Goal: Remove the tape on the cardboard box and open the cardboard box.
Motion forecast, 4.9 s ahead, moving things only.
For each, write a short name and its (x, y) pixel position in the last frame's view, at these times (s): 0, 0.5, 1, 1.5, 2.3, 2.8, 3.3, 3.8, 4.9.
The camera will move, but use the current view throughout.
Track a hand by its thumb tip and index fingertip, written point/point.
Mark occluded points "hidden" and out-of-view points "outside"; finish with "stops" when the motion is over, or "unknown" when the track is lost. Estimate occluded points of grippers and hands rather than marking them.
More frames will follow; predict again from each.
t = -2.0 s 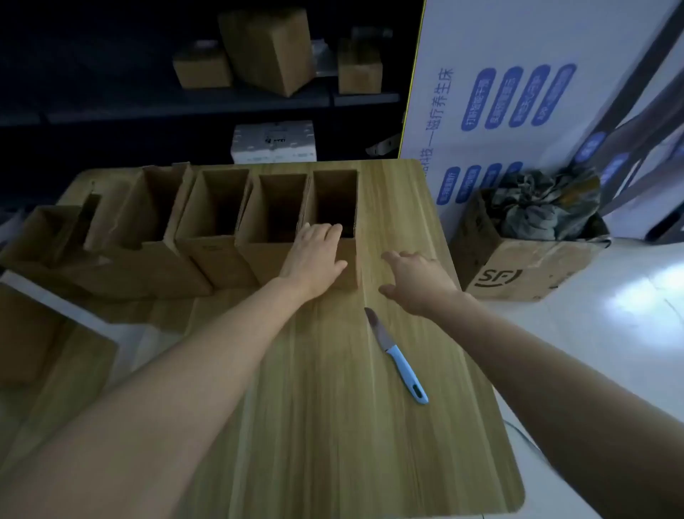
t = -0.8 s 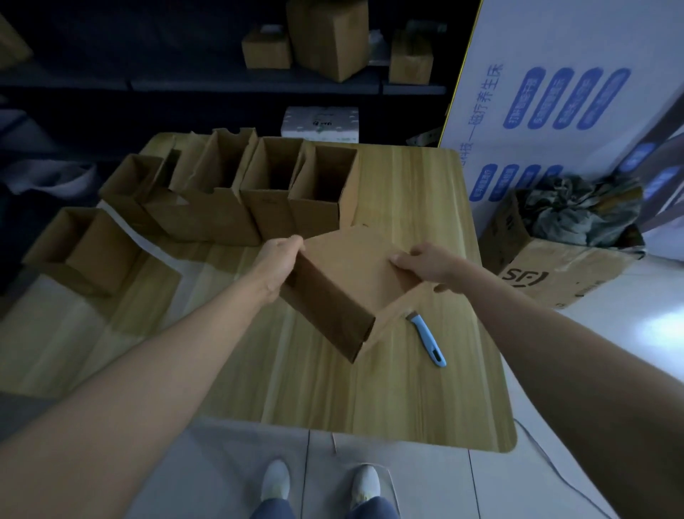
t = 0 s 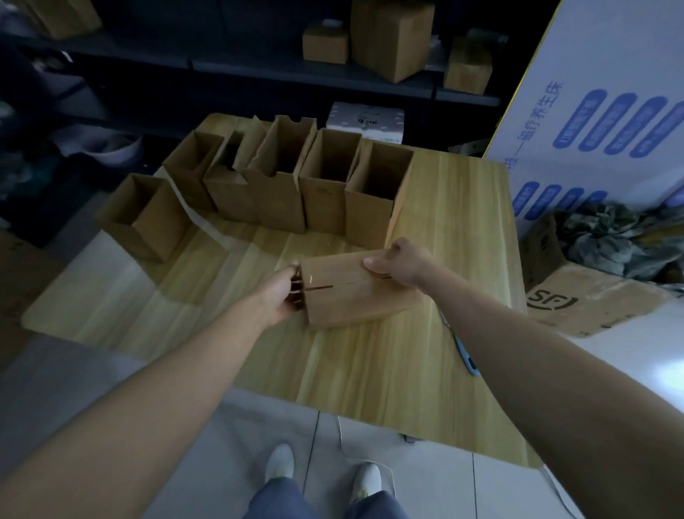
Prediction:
brown cardboard box: (358, 289) (353, 288) (356, 292) (346, 296) (324, 299) (318, 296) (300, 287) (290, 276) (292, 275)
left hand: (299, 271)/(311, 276) (296, 288)/(301, 273) (298, 286)/(302, 271) (305, 272)/(294, 261) (367, 314)/(339, 264) (345, 330)/(336, 258) (300, 319)/(297, 268) (262, 300)/(244, 281) (277, 312)/(267, 309)
right hand: (365, 255)/(392, 246) (362, 251)/(392, 244) (366, 255)/(394, 254) (385, 272)/(398, 279) (379, 284)/(375, 277) (376, 301)/(375, 295) (332, 295)/(320, 267) (302, 299)/(298, 260) (298, 308)/(286, 248)

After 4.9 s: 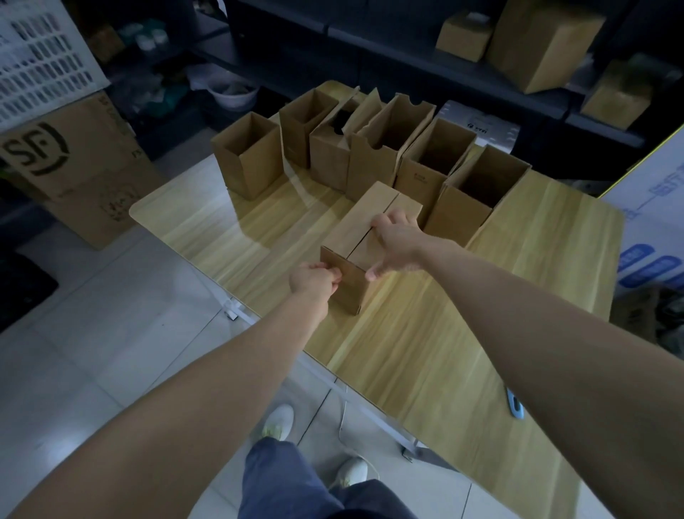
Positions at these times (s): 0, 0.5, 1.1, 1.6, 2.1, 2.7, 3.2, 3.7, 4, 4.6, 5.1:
left hand: (340, 277)/(332, 270) (353, 279)/(339, 279) (350, 279)/(347, 287) (339, 273)/(340, 276) (348, 280)/(347, 285) (350, 280)/(350, 285) (351, 281)/(346, 287) (353, 281)/(349, 284) (352, 283)/(350, 290) (343, 283)/(338, 283) (348, 278)/(343, 283)

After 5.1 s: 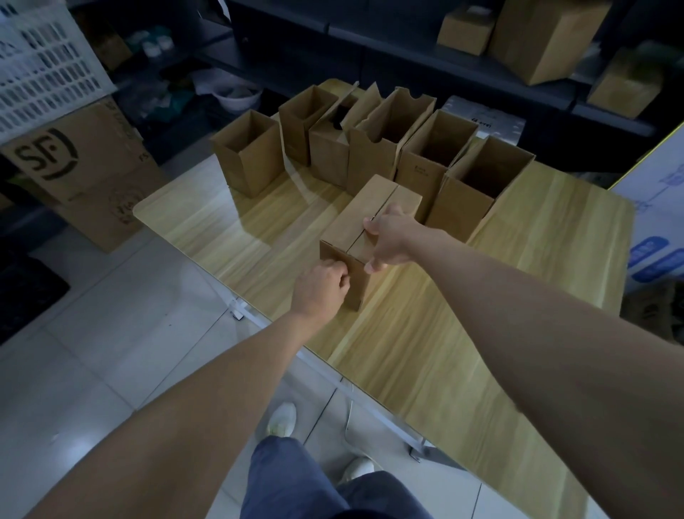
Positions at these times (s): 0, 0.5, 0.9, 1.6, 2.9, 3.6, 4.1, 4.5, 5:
brown cardboard box: (368, 241) (348, 250) (351, 245) (352, 241) (339, 231) (338, 230) (335, 230) (338, 229) (346, 229)
strip of clear tape: hidden (334, 259) (342, 242) (347, 218) (332, 200) (281, 206) (266, 196) (247, 207) (277, 226)
left hand: (346, 271)/(341, 276) (332, 246)/(323, 248) (334, 223)/(333, 225) (325, 180)/(328, 183) (326, 200)/(316, 195) (244, 193)/(257, 192) (262, 171)/(263, 176) (246, 189)/(261, 189) (270, 204)/(272, 211)
right hand: (368, 269)/(367, 221) (363, 265)/(352, 233) (328, 276)/(370, 218) (354, 266)/(377, 215) (339, 237)/(365, 197) (343, 238)/(366, 193) (340, 237)/(360, 191) (343, 234)/(367, 193) (348, 235)/(375, 203)

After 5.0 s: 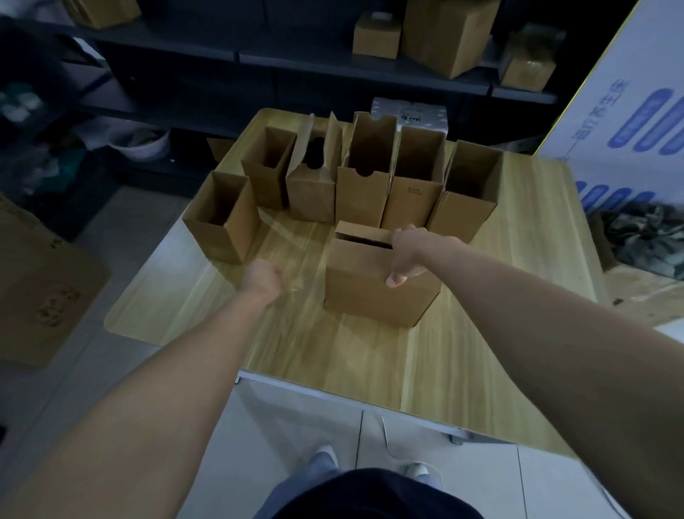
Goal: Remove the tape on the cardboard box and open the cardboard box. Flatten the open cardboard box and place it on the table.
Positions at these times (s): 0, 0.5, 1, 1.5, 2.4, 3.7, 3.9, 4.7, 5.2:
brown cardboard box: (379, 276) (381, 275) (390, 279) (429, 290) (443, 298) (432, 285) (432, 267) (431, 266) (422, 297)
strip of clear tape: (291, 289) (302, 293) (315, 302) stops
left hand: (281, 271)/(281, 276) (287, 264)/(294, 258) (346, 227)/(346, 234) (384, 253)/(386, 231) (413, 269)/(363, 233) (362, 288)/(368, 250) (363, 281)/(376, 241) (364, 284)/(385, 248) (376, 290)/(362, 277)
right hand: (389, 283)/(396, 240) (375, 255)/(393, 242) (389, 242)/(401, 228) (450, 237)/(442, 228) (451, 258)/(474, 265) (444, 248)/(460, 250) (464, 233)/(458, 231) (448, 269)/(465, 218) (456, 299)/(459, 280)

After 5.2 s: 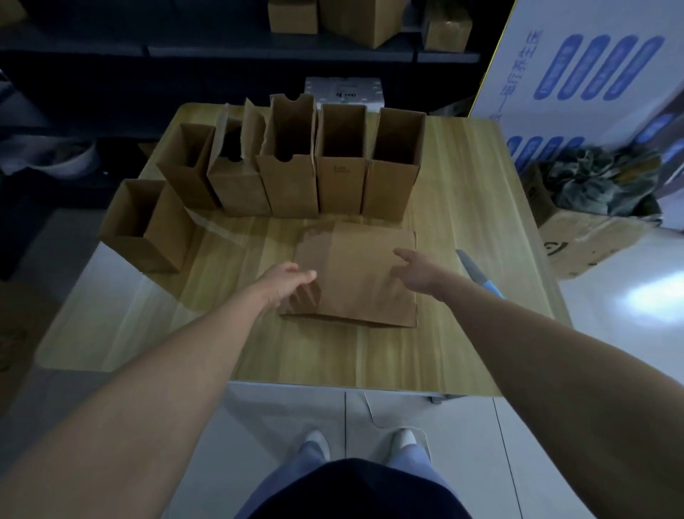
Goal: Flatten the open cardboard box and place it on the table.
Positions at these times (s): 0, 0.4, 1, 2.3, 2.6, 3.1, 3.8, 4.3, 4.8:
brown cardboard box: (353, 274) (355, 279) (413, 289) stops
brown cardboard box: (393, 164) (393, 164) (393, 164) (437, 141) (406, 177) (338, 250) (371, 249) stops
strip of clear tape: hidden hidden hidden (377, 144) (377, 144) (377, 144) (377, 144) (317, 241) (342, 191)
left hand: (314, 274)/(301, 264) (326, 290)/(331, 280) (345, 245)/(352, 243) (409, 190)/(363, 116) (394, 208)/(355, 116) (343, 264)/(334, 182) (315, 256)/(316, 232) (309, 248)/(312, 242) (331, 165)/(341, 163)
right hand: (392, 270)/(396, 251) (382, 296)/(392, 286) (430, 229)/(429, 222) (496, 87)/(486, 94) (463, 143)/(457, 147) (343, 252)/(345, 176) (391, 262)/(378, 191) (396, 264)/(379, 196) (394, 265)/(378, 201)

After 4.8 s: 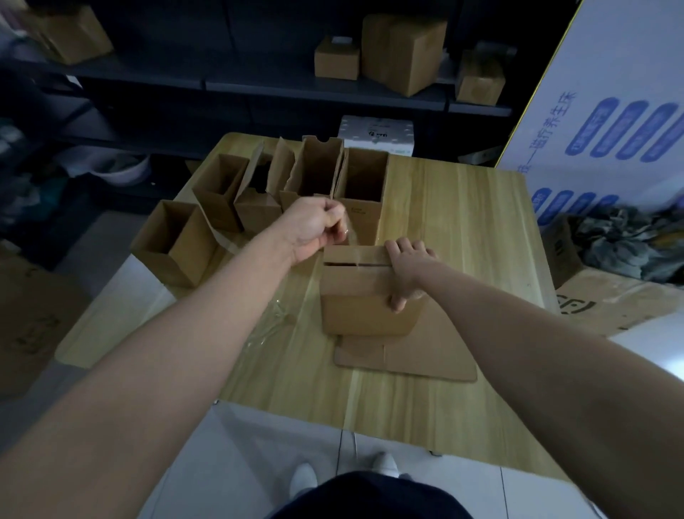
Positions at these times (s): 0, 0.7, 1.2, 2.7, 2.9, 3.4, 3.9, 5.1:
brown cardboard box: (370, 291) (378, 292) (378, 290) (382, 292) (382, 292) (372, 293) (370, 297) (398, 305)
strip of clear tape: (351, 235) (399, 246) (451, 256) (346, 197) (310, 229) (261, 312) (271, 324) (223, 328)
left hand: (339, 214)/(348, 213) (364, 276)/(367, 243) (360, 277)/(365, 243) (350, 206)/(339, 182) (299, 229)/(300, 233) (255, 315)/(260, 317) (260, 323)/(259, 315) (377, 278)/(340, 264)
right hand: (393, 312)/(386, 246) (402, 247)/(398, 249) (486, 242)/(482, 244) (352, 181)/(347, 175) (324, 241)/(314, 218) (347, 252)/(340, 238) (334, 240)/(338, 243) (411, 274)/(427, 270)

